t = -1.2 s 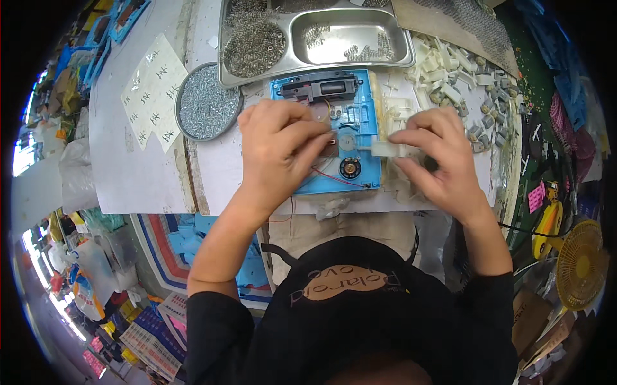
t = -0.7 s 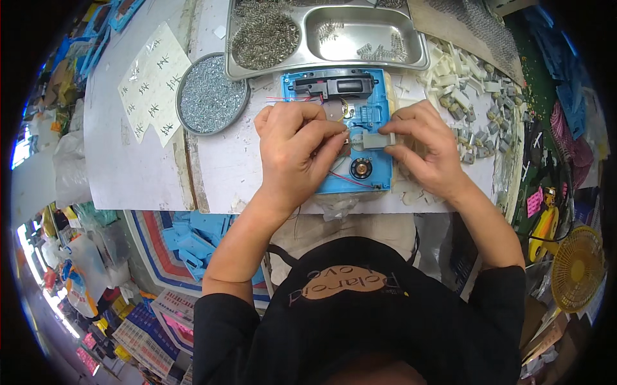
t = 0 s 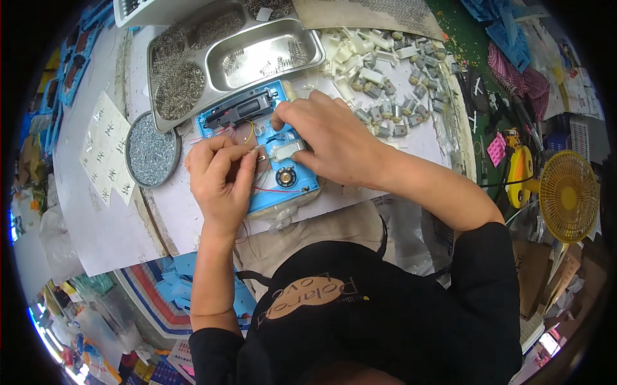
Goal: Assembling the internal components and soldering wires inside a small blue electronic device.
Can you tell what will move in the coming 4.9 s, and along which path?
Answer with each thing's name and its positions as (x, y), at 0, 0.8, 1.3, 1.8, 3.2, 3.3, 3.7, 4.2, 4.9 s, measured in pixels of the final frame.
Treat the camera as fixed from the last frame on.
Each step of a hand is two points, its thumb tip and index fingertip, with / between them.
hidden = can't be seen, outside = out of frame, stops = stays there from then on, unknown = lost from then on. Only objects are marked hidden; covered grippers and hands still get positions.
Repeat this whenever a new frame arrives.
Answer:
small grey block component: hidden (375, 91) (402, 119) (427, 150) (324, 172) (326, 175) (324, 186) (311, 193) (350, 112)
left hand: (253, 155)/(246, 151) (289, 167)/(273, 144) (374, 144)/(354, 136) (365, 10)/(361, 8) (317, 194)/(306, 172) (316, 197)/(304, 175) (300, 196)/(296, 189) (298, 203)/(291, 195) (279, 159)/(273, 142)
right hand: (297, 154)/(285, 130) (377, 103)/(378, 82) (385, 184)/(370, 153) (426, 167)/(419, 131) (331, 190)/(312, 158) (331, 190)/(314, 155) (325, 200)/(308, 161) (326, 201)/(309, 193) (357, 126)/(352, 102)

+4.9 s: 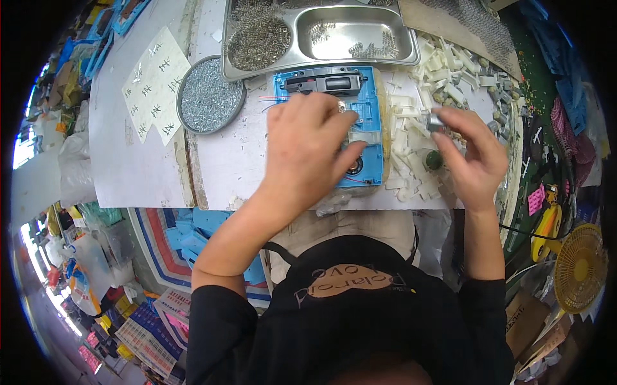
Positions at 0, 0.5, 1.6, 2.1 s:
small grey block component: (436, 121) (365, 109) stops
left hand: (351, 141)/(352, 123) (334, 172)/(346, 158) (333, 120)/(349, 105) (338, 124)/(350, 112)
right hand: (436, 137)/(441, 113) (375, 119)/(373, 101) (476, 155)/(481, 138) (571, 194)/(567, 188)

